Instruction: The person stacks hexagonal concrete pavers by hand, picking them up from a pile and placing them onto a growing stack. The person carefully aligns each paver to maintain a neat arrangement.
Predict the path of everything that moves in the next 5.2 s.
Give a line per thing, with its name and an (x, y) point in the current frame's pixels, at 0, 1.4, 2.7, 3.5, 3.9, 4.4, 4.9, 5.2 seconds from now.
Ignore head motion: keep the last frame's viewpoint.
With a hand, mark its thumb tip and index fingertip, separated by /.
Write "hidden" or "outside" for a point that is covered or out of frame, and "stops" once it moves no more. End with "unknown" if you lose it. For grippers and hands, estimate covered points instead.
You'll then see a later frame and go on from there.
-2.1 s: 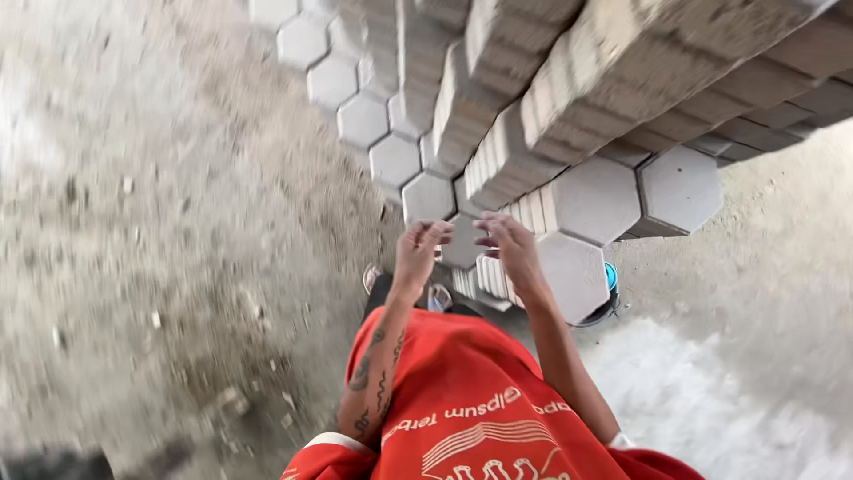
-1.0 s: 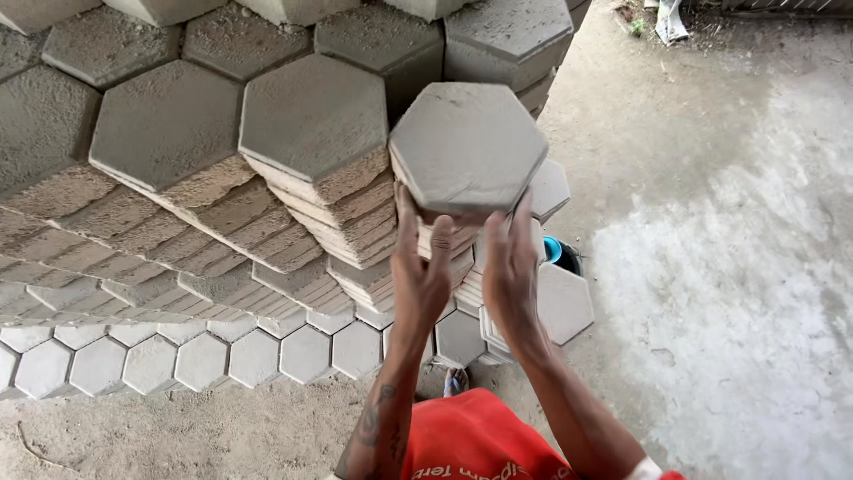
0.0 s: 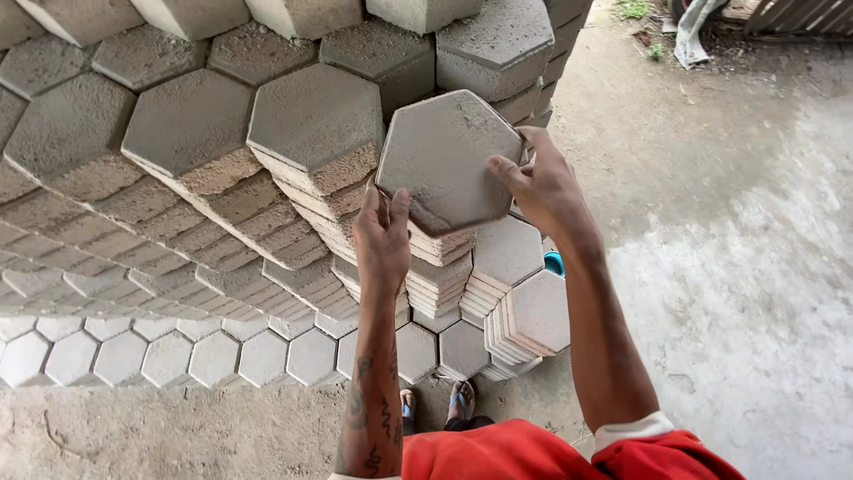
grey hexagonal concrete paver: (448, 160) (458, 344) (460, 328) stops
grey hexagonal concrete paver: hidden hidden (411, 144) (452, 150) (450, 149) (453, 160) (451, 168) (456, 171)
left hand: (397, 198)/(381, 184) (436, 338)/(435, 325) (434, 331)/(433, 330) (395, 228)/(397, 206) (347, 221)/(359, 205) (386, 213)/(393, 227) (400, 202)/(408, 224) (420, 211)/(422, 224)
right hand: (493, 158)/(515, 132) (474, 347)/(490, 350) (465, 338)/(463, 340) (458, 189)/(488, 162) (387, 193)/(382, 195) (469, 192)/(472, 184) (489, 165)/(491, 168) (474, 149)/(491, 130)

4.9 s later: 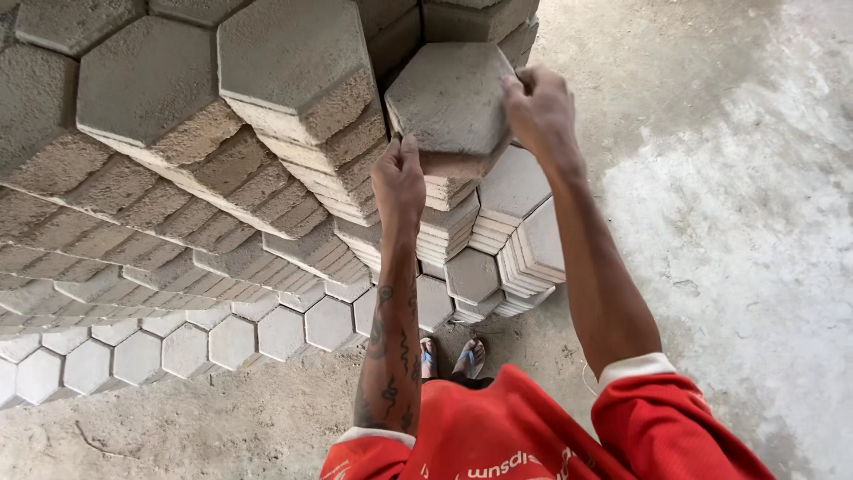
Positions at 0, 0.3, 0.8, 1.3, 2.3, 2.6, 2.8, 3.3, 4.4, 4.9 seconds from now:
grey hexagonal concrete paver: (450, 99) (456, 100) (476, 151) (481, 298) (474, 283) (472, 276) stops
grey hexagonal concrete paver: hidden hidden hidden hidden hidden hidden hidden (370, 135) (447, 131) (451, 139)
left hand: (409, 139)/(422, 163) (433, 145)/(436, 161) (427, 165)/(413, 134) (450, 290)/(448, 274) (450, 287)/(455, 290) (449, 277)/(454, 279) (449, 278)/(450, 276) (460, 302)/(453, 307) (430, 180)/(412, 158) (417, 172)/(391, 161)
right hand: (503, 79)/(504, 84) (486, 61)/(498, 38) (523, 168)/(553, 138) (509, 292)/(525, 284) (490, 286)/(490, 288) (490, 282)/(493, 279) (493, 276)/(493, 277) (484, 291)/(490, 296) (486, 169)/(495, 171) (483, 121)/(489, 125)

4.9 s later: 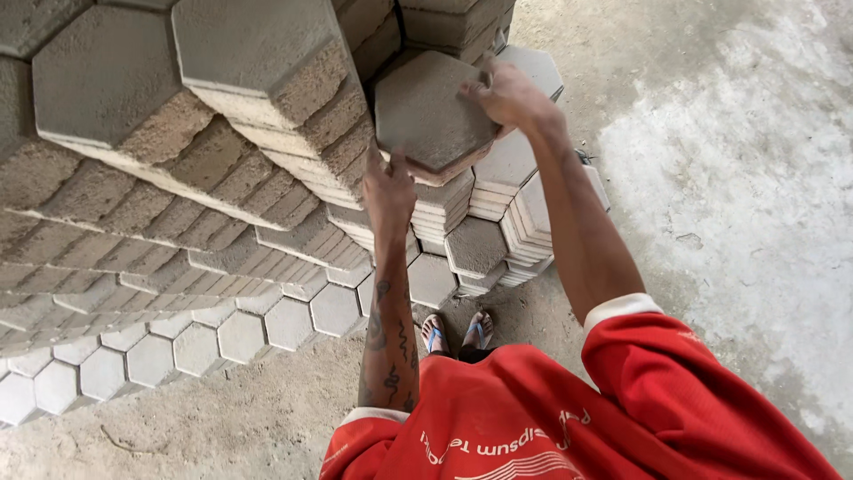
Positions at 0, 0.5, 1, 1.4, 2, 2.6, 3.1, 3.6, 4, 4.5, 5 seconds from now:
grey hexagonal concrete paver: (435, 109) (438, 171) (468, 288) (473, 262) (474, 251) (473, 250) (476, 237) stops
grey hexagonal concrete paver: hidden hidden hidden hidden hidden (357, 140) (357, 140) (426, 100) (437, 119) (435, 124) (458, 205)
left hand: (399, 146)/(371, 137) (399, 194)/(381, 172) (434, 274)/(434, 260) (450, 246)/(447, 231) (454, 242)/(455, 253) (454, 243)/(451, 240) (440, 270)/(438, 267) (404, 163)/(397, 150) (397, 164)/(382, 153) (407, 149)/(379, 146) (429, 227)/(403, 208)
right hand: (464, 85)/(470, 89) (480, 176)/(499, 144) (492, 268)/(502, 260) (494, 247)/(507, 242) (498, 236)/(489, 244) (491, 247)/(496, 245) (478, 206)/(475, 211) (463, 115)/(459, 123) (490, 132)/(486, 140) (464, 108)/(478, 89) (493, 214)/(504, 189)

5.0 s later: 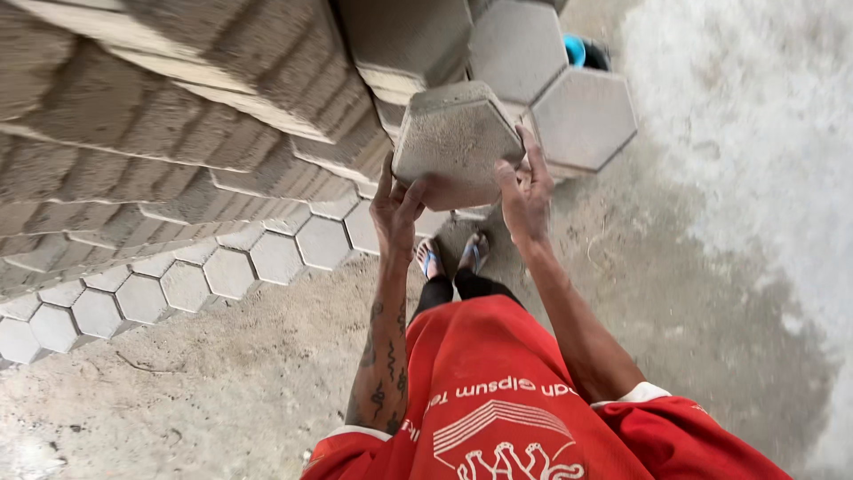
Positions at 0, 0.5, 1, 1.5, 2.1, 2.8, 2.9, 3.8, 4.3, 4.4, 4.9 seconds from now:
grey hexagonal concrete paver: (456, 147) (481, 191) (480, 170) (482, 150) (474, 150) (474, 150) (474, 150) (474, 150) (474, 150) (474, 150) hidden
grey hexagonal concrete paver: (404, 29) (404, 29) (404, 29) (404, 29) (404, 29) (416, 24) (419, 32) (448, 75) (488, 181) (490, 178) (486, 171)
left hand: (420, 182)/(386, 155) (454, 194)/(438, 176) (451, 188)/(437, 176) (443, 174)/(442, 170) (426, 177)/(428, 174) (394, 97)/(380, 93) (400, 93)/(382, 95) (397, 122)/(379, 102) (449, 187)/(449, 170) (451, 181)/(451, 164) (451, 188)/(452, 191)
right hand: (502, 165)/(516, 129) (508, 204)/(525, 201) (506, 182)/(517, 186) (499, 170)/(509, 172) (491, 154)/(488, 156) (466, 77)/(468, 84) (479, 83)/(472, 93) (499, 74)/(503, 43) (521, 196)/(530, 176) (523, 195)/(532, 178) (515, 196)/(509, 201)

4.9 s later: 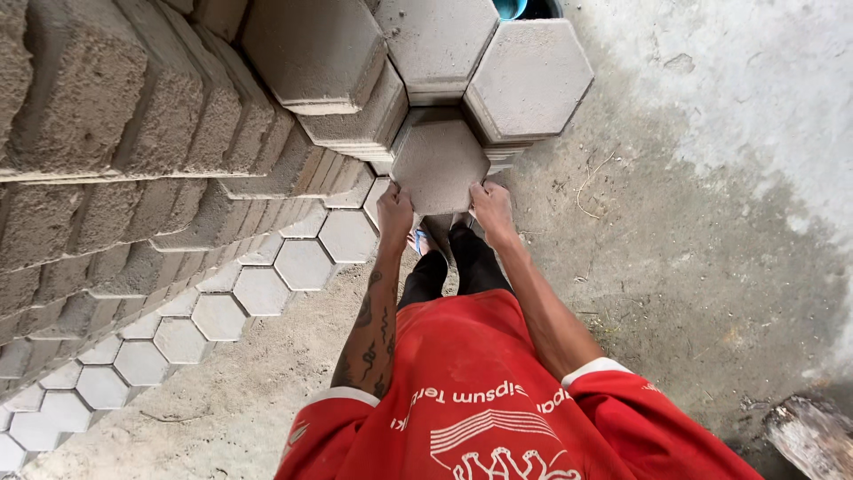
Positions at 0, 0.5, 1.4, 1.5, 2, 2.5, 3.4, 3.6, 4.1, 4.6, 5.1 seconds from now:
grey hexagonal concrete paver: (439, 165) (436, 141) (402, 154) (402, 154) (402, 154) hidden hidden hidden hidden hidden hidden
grey hexagonal concrete paver: (311, 45) (311, 45) (311, 45) (308, 66) (325, 73) (436, 161) (443, 150) (439, 141) (431, 146) stops
left hand: (407, 190)/(410, 192) (400, 162)/(395, 159) (299, 140)/(299, 137) (305, 137)/(301, 133) (318, 136)/(333, 143) (397, 163)/(394, 179) (405, 171)/(409, 182) (395, 158)/(397, 177) (389, 176)/(397, 187) (119, 278)/(136, 236) outside
right hand: (477, 183)/(473, 189) (473, 169)/(473, 182) (361, 86)/(363, 91) (358, 117)/(381, 96) (321, 15)/outside (469, 155)/(492, 125) (482, 177)/(475, 181) (485, 165)/(477, 171) (469, 169)/(469, 171) (333, 232)/(354, 215) outside

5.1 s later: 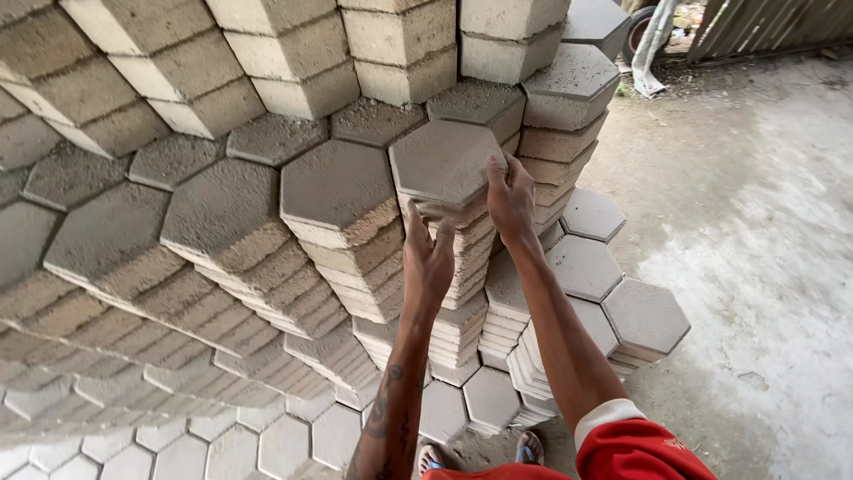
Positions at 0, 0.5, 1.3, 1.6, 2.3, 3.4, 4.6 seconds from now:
grey hexagonal concrete paver: (446, 161) (461, 177) (471, 193) (480, 211) (483, 398) (488, 371) (471, 355)
left hand: (449, 218)/(407, 203) (441, 210)/(425, 221) (427, 230)/(411, 220) (420, 250)/(410, 233) (449, 391)/(447, 383) (464, 373)/(467, 382) (424, 285)/(425, 274)
right hand: (492, 155)/(497, 147) (524, 177)/(538, 199) (495, 164)/(504, 144) (515, 210)/(535, 172) (501, 407)/(520, 402) (507, 383)/(500, 386) (502, 238)/(505, 233)

